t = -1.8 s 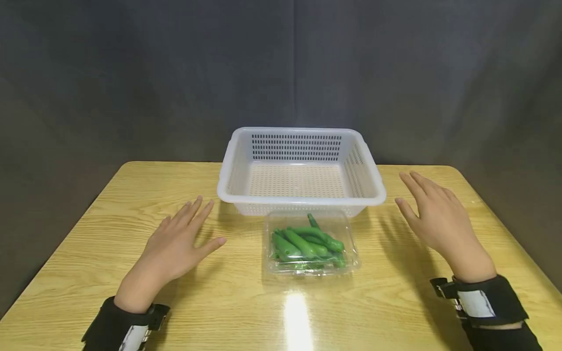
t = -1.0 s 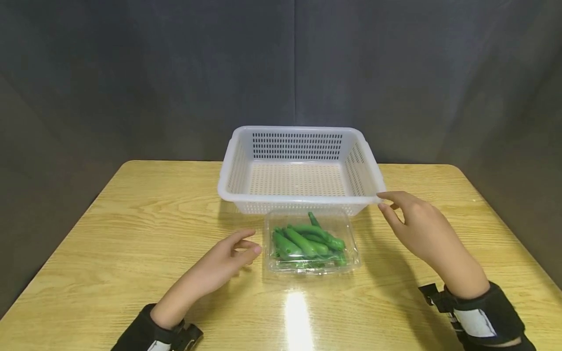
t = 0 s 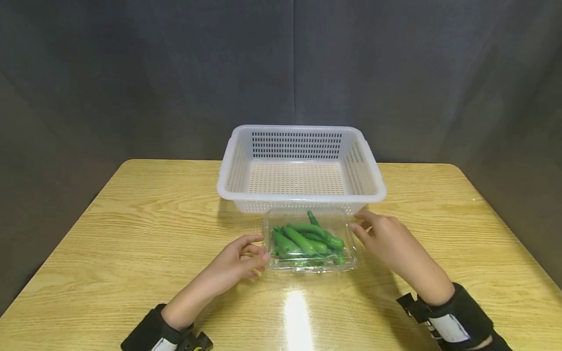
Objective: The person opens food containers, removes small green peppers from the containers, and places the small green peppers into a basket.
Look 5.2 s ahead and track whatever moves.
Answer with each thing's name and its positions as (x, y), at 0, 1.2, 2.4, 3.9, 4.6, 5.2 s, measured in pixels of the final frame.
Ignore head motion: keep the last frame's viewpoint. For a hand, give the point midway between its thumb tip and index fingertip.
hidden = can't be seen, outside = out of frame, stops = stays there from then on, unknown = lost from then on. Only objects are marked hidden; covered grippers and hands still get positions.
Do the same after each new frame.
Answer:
left hand: (268, 242) (275, 246) (280, 249) (278, 247) (277, 246) (276, 242)

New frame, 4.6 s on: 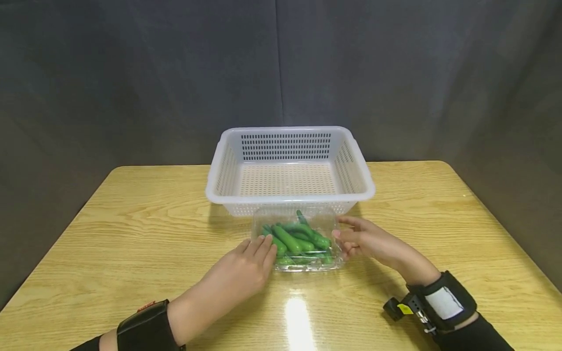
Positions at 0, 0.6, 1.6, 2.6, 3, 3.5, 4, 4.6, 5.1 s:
left hand: (268, 248) (266, 244) (294, 250) (308, 247) (314, 247) (328, 249) (331, 246) stops

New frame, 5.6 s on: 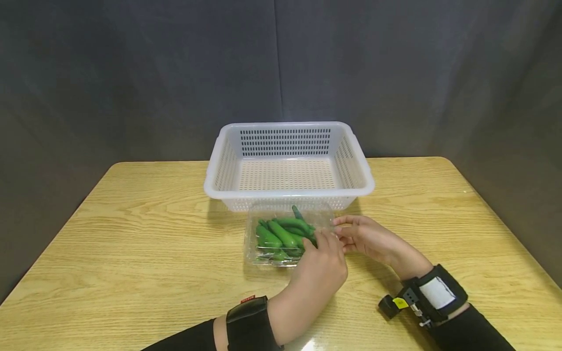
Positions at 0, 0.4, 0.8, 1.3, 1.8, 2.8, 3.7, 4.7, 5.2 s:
left hand: (330, 243) (330, 241) (331, 242) (331, 242) (331, 243) (330, 239) (322, 240) (282, 231) (290, 232)
right hand: (331, 227) (331, 226) (331, 226) (331, 227) (330, 227) (331, 227) (341, 232) (337, 247) (341, 242)

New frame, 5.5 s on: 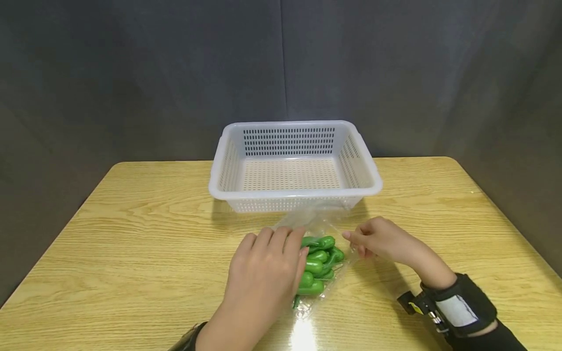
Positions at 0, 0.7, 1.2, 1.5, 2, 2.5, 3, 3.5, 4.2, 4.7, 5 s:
clear plastic clamshell container: (304, 254) (302, 260) (304, 262) (304, 262) (300, 263) (296, 259) (295, 258) (294, 255) (291, 248) stops
left hand: (302, 235) (278, 219) (270, 225) (259, 232) (239, 238) (220, 256) (209, 267) (211, 261) (215, 258) (218, 260) (222, 264)
right hand: (349, 238) (342, 232) (346, 229) (346, 225) (343, 229) (346, 224) (345, 219) stops

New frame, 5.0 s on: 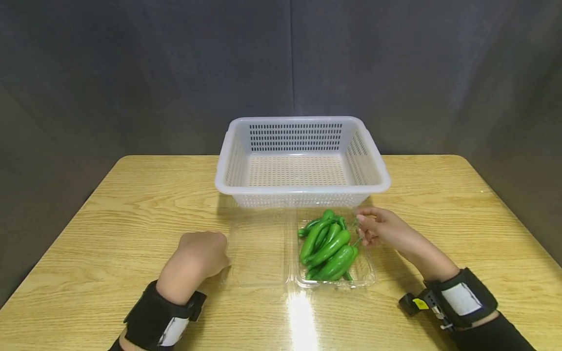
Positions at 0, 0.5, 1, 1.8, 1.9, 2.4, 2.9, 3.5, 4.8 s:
small green pepper: (329, 250) (329, 250) (329, 250) (329, 250) (329, 250) (329, 250) (319, 259) (319, 259) (322, 230)
left hand: (228, 259) (232, 256) (230, 247) (256, 228) (260, 231) (276, 268) (277, 274) (276, 275) (274, 278)
right hand: (353, 215) (352, 216) (361, 211) (344, 223) (342, 225) (327, 242) (322, 254) (323, 251) (321, 225)

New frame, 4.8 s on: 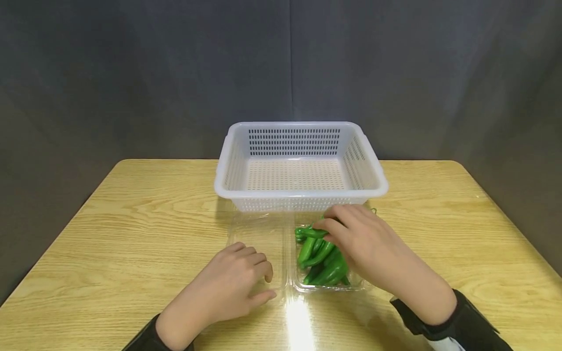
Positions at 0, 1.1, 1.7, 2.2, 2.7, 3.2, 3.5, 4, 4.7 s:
small green pepper: (321, 233) (329, 194) (343, 185) (344, 186) (340, 187) (328, 201) stops
right hand: (320, 228) (330, 193) (344, 186) (345, 186) (342, 183) (338, 185) (338, 186) (340, 187) (325, 236)

